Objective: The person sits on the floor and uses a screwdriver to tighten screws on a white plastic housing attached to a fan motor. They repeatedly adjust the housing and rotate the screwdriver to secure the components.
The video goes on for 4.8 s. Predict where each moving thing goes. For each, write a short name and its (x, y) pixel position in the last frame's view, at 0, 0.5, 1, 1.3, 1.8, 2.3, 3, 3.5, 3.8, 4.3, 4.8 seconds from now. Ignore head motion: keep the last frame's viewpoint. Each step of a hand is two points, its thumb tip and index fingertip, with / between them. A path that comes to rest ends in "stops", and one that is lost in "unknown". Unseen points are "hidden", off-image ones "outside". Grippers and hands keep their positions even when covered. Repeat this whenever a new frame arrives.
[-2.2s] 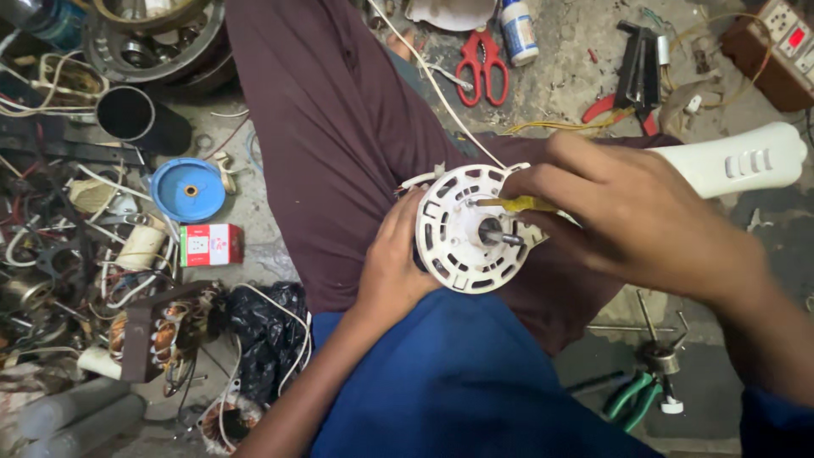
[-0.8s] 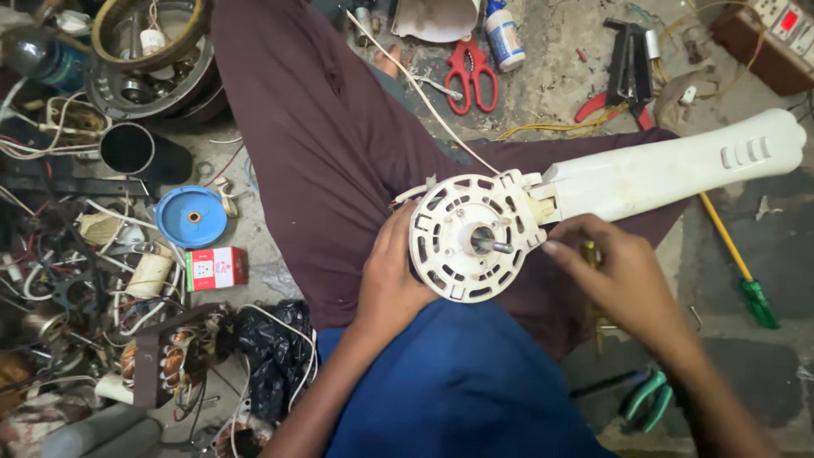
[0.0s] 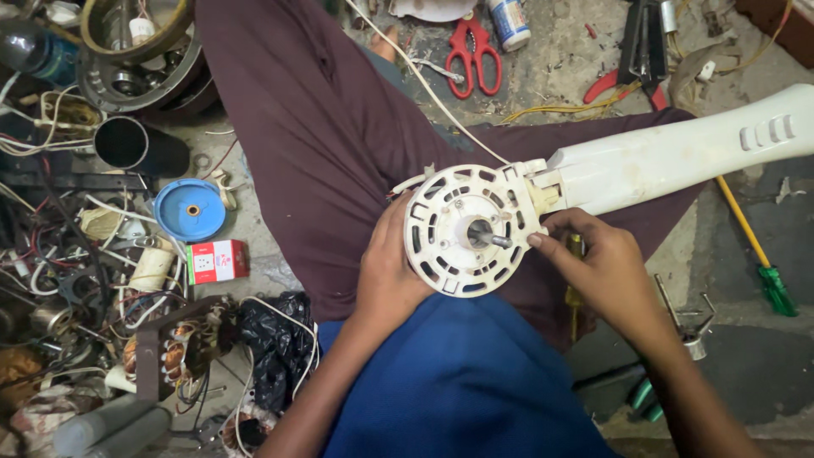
small screwdriver with yellow handle: (575, 274) (572, 281) (573, 198) (541, 212) (528, 215) (502, 210) (569, 249) (563, 246) (580, 237) hidden hidden
left hand: (451, 262)/(412, 192) (450, 257)/(417, 192) (452, 261)/(418, 196) (453, 261)/(415, 193) (456, 263)/(413, 191) (454, 264)/(414, 193) (456, 253)/(422, 187) (456, 250)/(424, 184) (458, 252)/(429, 185) (459, 256)/(433, 190) (458, 245)/(425, 180)
right hand: (537, 243)/(550, 233) (536, 251)/(550, 241) (578, 214)/(615, 176) (544, 227)/(571, 198) (539, 238)/(559, 215) (503, 231)/(488, 181) (537, 248)/(538, 238) (534, 247)/(534, 245) (552, 236)/(551, 228) (566, 63)/(571, 51) (559, 84)/(551, 67)

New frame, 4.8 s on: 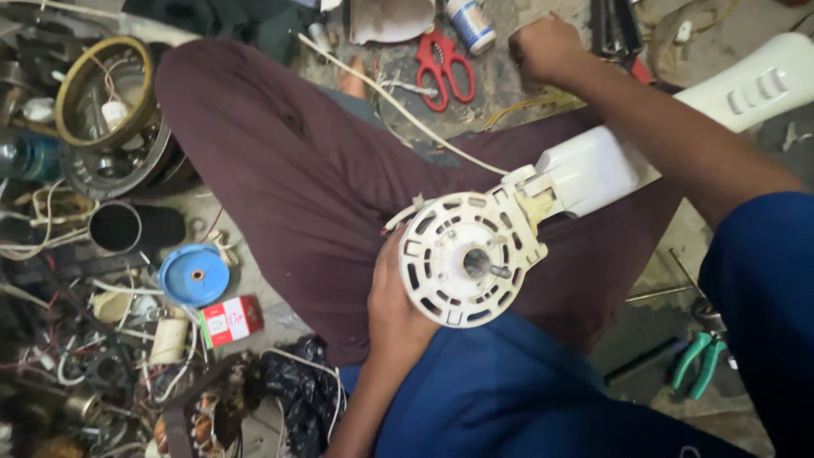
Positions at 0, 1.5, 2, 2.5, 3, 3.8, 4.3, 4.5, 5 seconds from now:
small screwdriver with yellow handle: hidden (544, 294) (535, 298) (533, 275) (535, 310) (530, 323) (548, 287) (538, 288) (530, 287)
right hand: (531, 79)/(519, 63) (506, 287)/(508, 266) (496, 297)/(499, 283) (499, 272)/(514, 257) (493, 311)/(491, 288) (497, 312)/(482, 291) (497, 297)/(495, 279) (495, 291)/(500, 273) (494, 290)/(504, 278)

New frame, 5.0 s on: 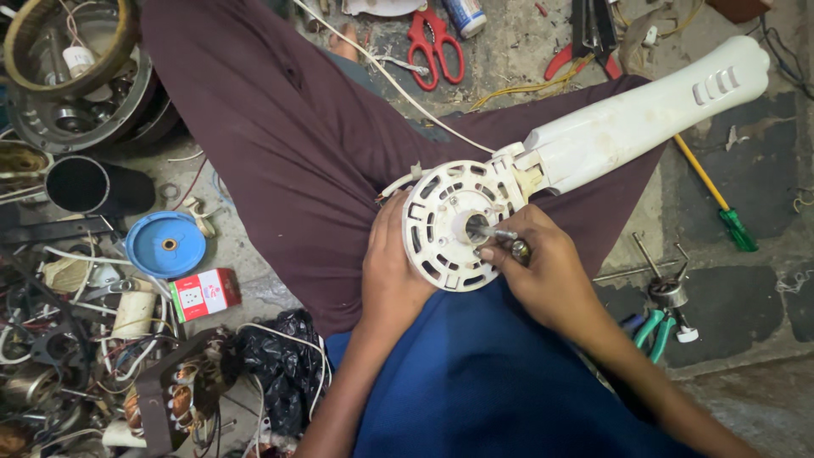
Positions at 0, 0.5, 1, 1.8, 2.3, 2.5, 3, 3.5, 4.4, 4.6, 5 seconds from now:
small screwdriver with yellow handle: (520, 249) (511, 243) (605, 214) (573, 253) (541, 244) (539, 238) (533, 241) (520, 246) (516, 236) (534, 230) (530, 241)
right hand: (486, 252)/(495, 242) (480, 253)/(505, 227) (585, 210)/(612, 199) (569, 262)/(617, 239) (543, 256)/(565, 222) (539, 258)/(539, 218) (525, 260)/(538, 227) (539, 286)/(512, 238) (542, 253)/(547, 228) (553, 259)/(540, 220) (553, 274)/(529, 233)

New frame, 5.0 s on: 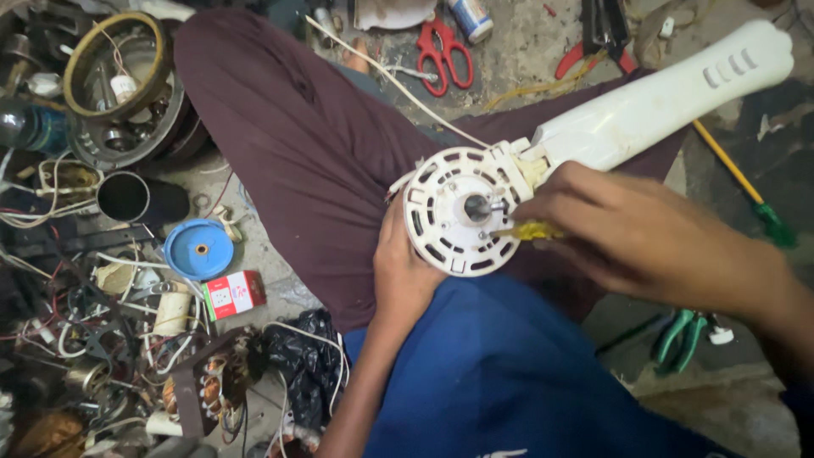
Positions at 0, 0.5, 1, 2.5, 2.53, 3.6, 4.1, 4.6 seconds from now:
fan motor with white plastic housing and arm: (463, 211) (463, 212) (465, 212) (464, 217) (464, 216) (468, 220) (468, 223) (473, 243)
small screwdriver with yellow handle: (528, 232) (537, 227) (533, 234) (514, 231) (522, 232) (533, 247) (529, 241) (518, 272)
left hand: (463, 245)/(411, 182) (463, 247)/(412, 185) (463, 244)/(416, 186) (458, 245)/(412, 188) (458, 246)/(412, 187) (462, 253)/(399, 196) (466, 250)/(397, 184) (452, 291)/(410, 201)
right hand: (553, 264)/(525, 224) (528, 237)/(534, 202) (544, 256)/(532, 214) (562, 264)/(534, 236) (552, 262)/(534, 232) (552, 276)/(541, 234) (561, 286)/(558, 240) (542, 300)/(535, 277)

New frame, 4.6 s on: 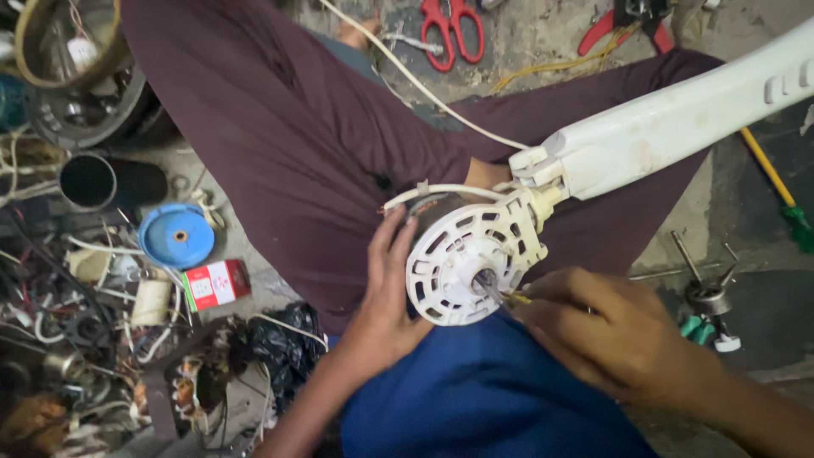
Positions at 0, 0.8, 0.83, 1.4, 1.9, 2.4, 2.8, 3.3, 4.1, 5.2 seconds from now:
fan motor with white plastic housing and arm: (471, 258) (462, 242) (461, 240) (463, 237) (460, 239) (477, 247) (475, 256) (477, 245) (473, 241) (466, 244)
small screwdriver with yellow handle: (519, 299) (531, 292) (530, 291) (538, 284) (520, 283) (540, 292) (551, 313) (556, 300) (523, 298) (534, 307)
left hand: (447, 307)/(402, 211) (420, 272)/(411, 265) (419, 270)/(411, 266) (417, 260)/(407, 269) (418, 253)/(408, 267) (441, 263)/(427, 274) (436, 275)/(421, 286) (440, 266)/(429, 276) (433, 266)/(428, 280) (424, 260)/(420, 277)
right hand: (544, 331)/(537, 308) (543, 314)/(558, 295) (543, 312)/(557, 291) (564, 320)/(551, 289) (577, 329)/(565, 300) (569, 329)/(573, 314) (534, 333)/(555, 319) (547, 318)/(571, 297) (529, 320)/(528, 293) (533, 328)/(534, 299)

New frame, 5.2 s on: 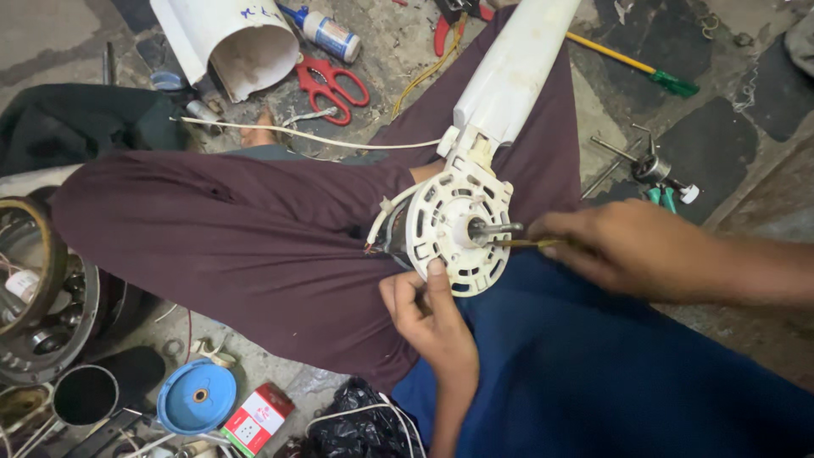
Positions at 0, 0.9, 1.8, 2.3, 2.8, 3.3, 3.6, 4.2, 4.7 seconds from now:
fan motor with white plastic housing and arm: (457, 232) (457, 229) (460, 220) (460, 227) (458, 228) (453, 213) (454, 226) stops
small screwdriver with yellow handle: (537, 243) (515, 245) (524, 231) (546, 232) (525, 232) (535, 233) outside (389, 37) (381, 12)
left hand: (435, 265)/(440, 282) (432, 263)/(441, 275) (438, 258)/(444, 270) (438, 260)/(445, 268) (476, 261)/(435, 262) (468, 247)/(432, 253) (474, 266)/(423, 250) (453, 258)/(398, 233) (458, 246)/(402, 220)
right hand: (548, 258)/(532, 239) (563, 270)/(520, 238) (542, 254)/(546, 233) (551, 243)/(550, 217) (564, 246)/(558, 218) (534, 214)/(543, 252) (496, 31)/(502, 23) (399, 50)/(398, 41) (391, 38)/(386, 29)

